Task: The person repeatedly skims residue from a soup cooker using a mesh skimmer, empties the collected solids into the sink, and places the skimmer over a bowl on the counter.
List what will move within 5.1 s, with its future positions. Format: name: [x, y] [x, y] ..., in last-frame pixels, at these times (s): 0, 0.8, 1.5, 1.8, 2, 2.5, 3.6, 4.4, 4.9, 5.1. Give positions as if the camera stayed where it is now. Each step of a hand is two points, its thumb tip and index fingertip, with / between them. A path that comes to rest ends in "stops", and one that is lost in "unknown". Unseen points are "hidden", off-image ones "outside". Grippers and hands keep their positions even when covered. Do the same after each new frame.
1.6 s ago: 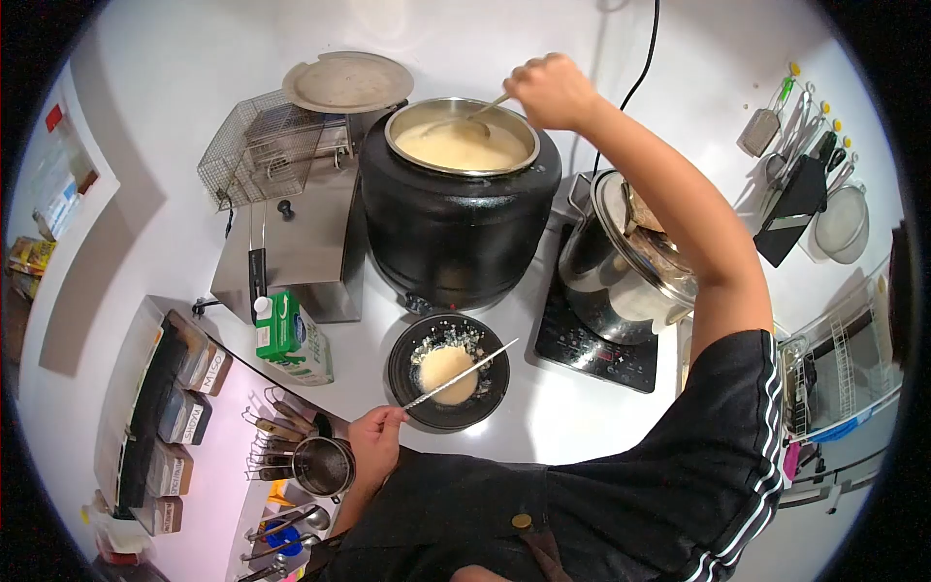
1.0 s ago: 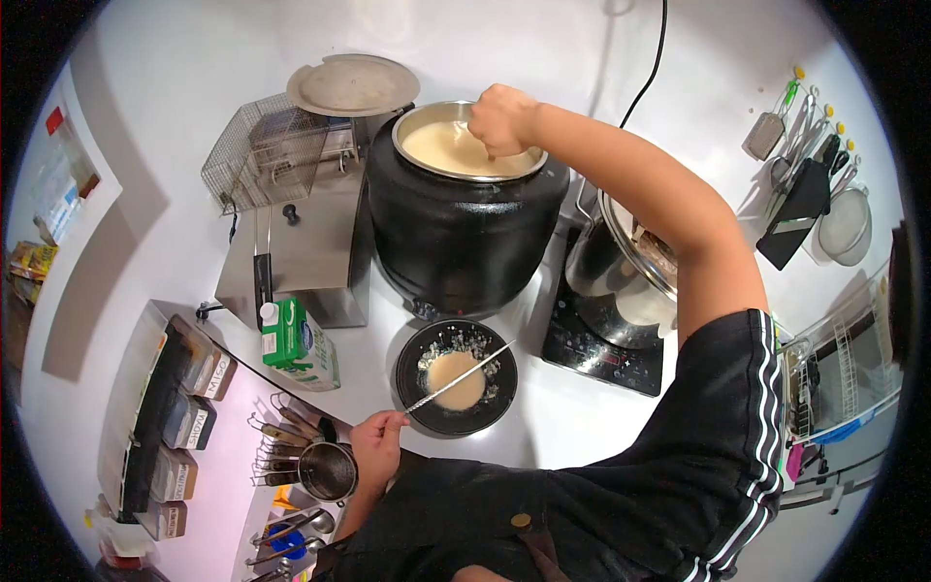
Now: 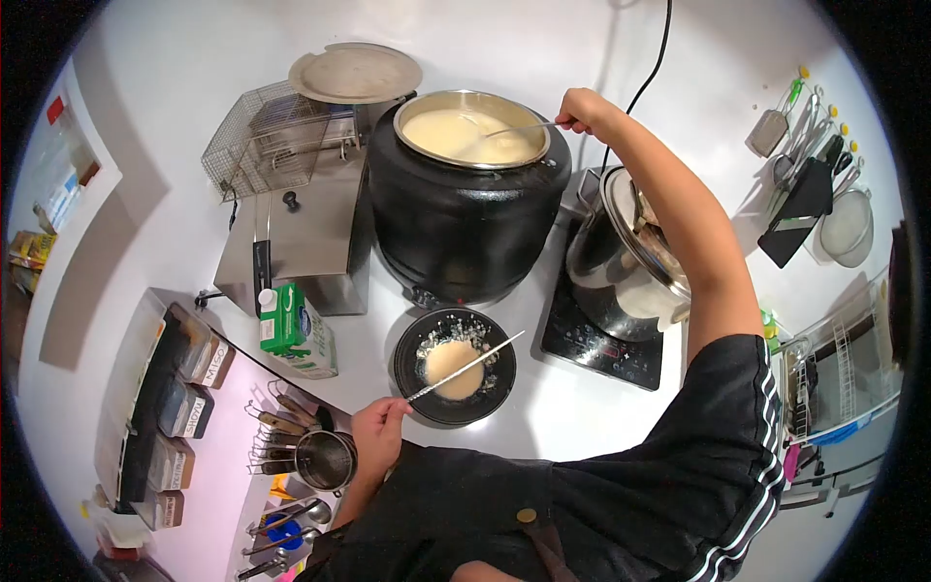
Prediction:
metal mesh skimmer: [487, 137] [478, 127] [492, 134] [498, 127] [500, 131] [507, 141] [765, 247] [752, 413] [746, 407] [767, 395]
long twisted metal bar spoon: [463, 368] [460, 369] [466, 369] [469, 372] [465, 376] [449, 392] [645, 425] [730, 409] [728, 403] [723, 401]
left hand: [401, 402]/[406, 410] [399, 402]/[404, 408] [403, 400]/[407, 408] [405, 403]/[408, 410] [402, 407]/[404, 413] [383, 422]/[388, 427] [613, 448]/[600, 451] [723, 409]/[717, 409] [722, 400]/[714, 402] [713, 397]/[706, 399]
right hand: [557, 117]/[560, 124] [578, 121]/[584, 129] [601, 125]/[609, 136] [609, 129]/[618, 139] [613, 132]/[621, 141] [620, 143]/[629, 154] [778, 306]/[777, 318] [744, 459]/[745, 458] [734, 446]/[738, 445] [749, 442]/[752, 434]

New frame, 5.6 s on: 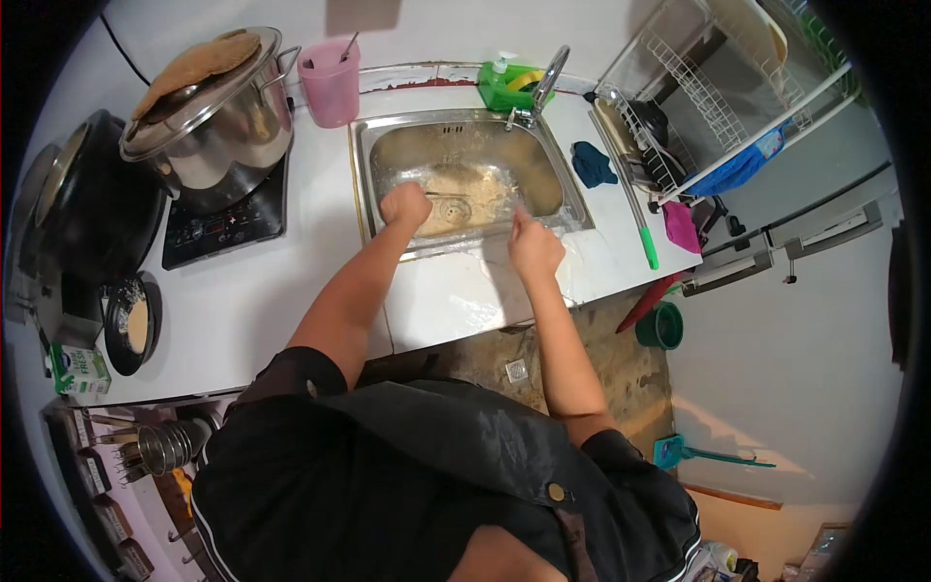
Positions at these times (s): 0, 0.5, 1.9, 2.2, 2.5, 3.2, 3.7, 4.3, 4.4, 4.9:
metal mesh skimmer: [499, 163] [510, 135] hidden hidden [37, 178] [48, 189] [54, 156] [54, 187] [52, 193] [46, 176]
long twisted metal bar spoon: [445, 195] [449, 185] [98, 320] [93, 336] [92, 325] stops
left hand: [421, 195]/[417, 197] [431, 184]/[426, 185] [86, 352]/[95, 360] [82, 369]/[91, 378] [80, 360]/[88, 370] [82, 352]/[89, 362] stops

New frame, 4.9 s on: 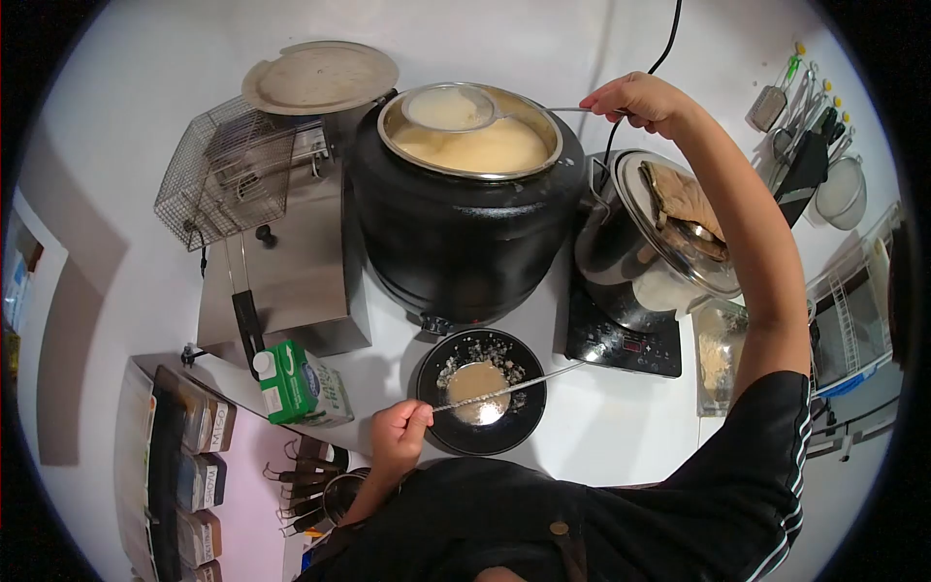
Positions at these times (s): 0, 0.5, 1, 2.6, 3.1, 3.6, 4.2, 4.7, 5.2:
metal mesh skimmer: [471, 109] [491, 103] [521, 76] [498, 109] [495, 150] [485, 116] [469, 134] [484, 107] [515, 136]
right hand: [600, 112]/[589, 109] [616, 109]/[606, 108] [625, 77]/[617, 70] [615, 109]/[605, 108] [620, 136]/[608, 139] [591, 113]/[584, 110] [590, 129]/[578, 127] [608, 114]/[597, 112] [629, 116]/[618, 113]

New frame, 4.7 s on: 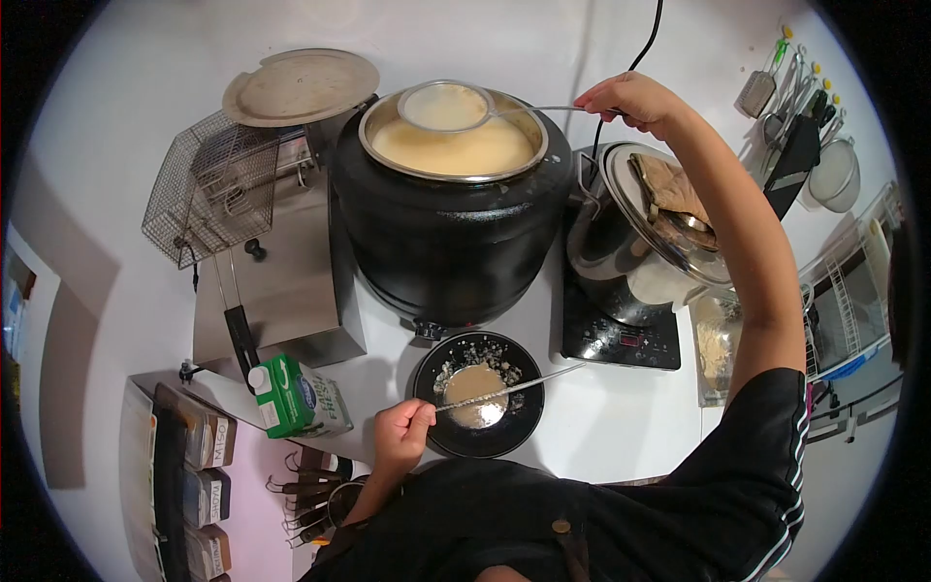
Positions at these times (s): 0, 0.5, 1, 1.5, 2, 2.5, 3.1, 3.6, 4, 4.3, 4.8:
metal mesh skimmer: [465, 108] [499, 135] [467, 135] [483, 103] [466, 148] [477, 136] [489, 137] [498, 111] [494, 108] [476, 134] [441, 117]
right hand: [592, 108]/[582, 106] [615, 109]/[604, 107] [599, 117]/[585, 118] [598, 102]/[586, 97] [596, 128]/[582, 130] [604, 120]/[592, 120] [613, 121]/[603, 121] [625, 113]/[613, 112] [618, 97]/[605, 95] [581, 107]/[573, 108] [562, 109]/[552, 110]

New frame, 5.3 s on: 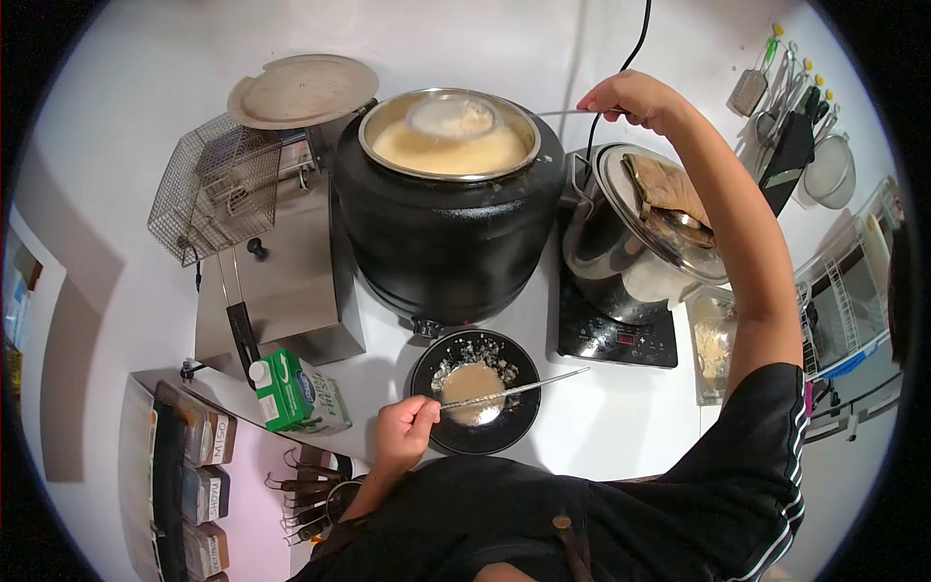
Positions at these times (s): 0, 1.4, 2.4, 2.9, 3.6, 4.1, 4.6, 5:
metal mesh skimmer: [474, 116] [499, 115] [777, 340] [761, 361] [738, 364] [742, 371] [760, 357] [776, 331]
long twisted metal bar spoon: [511, 390] [497, 402] [737, 377] [746, 354] [729, 353] [731, 358] [748, 352] [712, 369]
left hand: [435, 404]/[432, 418] [424, 428]/[428, 440] [720, 378]/[709, 381] [740, 353]/[732, 353] [727, 343]/[719, 346] [728, 348]/[723, 349] [739, 348]/[733, 348] [698, 375]/[689, 385]
right hand: [594, 107]/[584, 107] [613, 150]/[605, 147] [779, 402]/[779, 397] [755, 412]/[757, 410] [749, 399]/[750, 386] [757, 398]/[757, 388] [756, 402]/[759, 390] [755, 400]/[752, 385]

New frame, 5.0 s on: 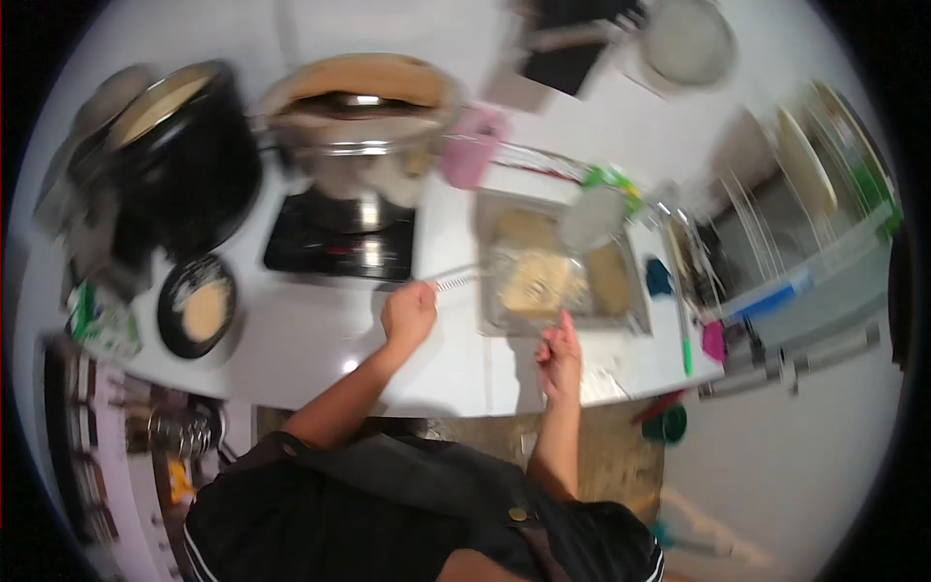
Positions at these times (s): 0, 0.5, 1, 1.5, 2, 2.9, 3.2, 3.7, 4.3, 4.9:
metal mesh skimmer: [586, 230] [118, 87] [135, 110] [149, 103] [159, 103] [175, 103] [157, 115] [157, 113] [163, 107] [173, 96]
long twisted metal bar spoon: [463, 281] [169, 302] [133, 302] [145, 291] [143, 297] [144, 298] [144, 298] stops
left hand: [432, 288]/[427, 301] [141, 352]/[150, 359] [107, 345]/[117, 359] stops
right hand: [556, 328]/[559, 308] [174, 53]/[169, 47] [141, 95]/[147, 88] [163, 94]/[168, 88] [148, 109]/[158, 102] [207, 64]/[218, 64] [214, 64]/[222, 66] [217, 57]/[227, 62] [228, 55]/[236, 56] [237, 49]/[247, 50]

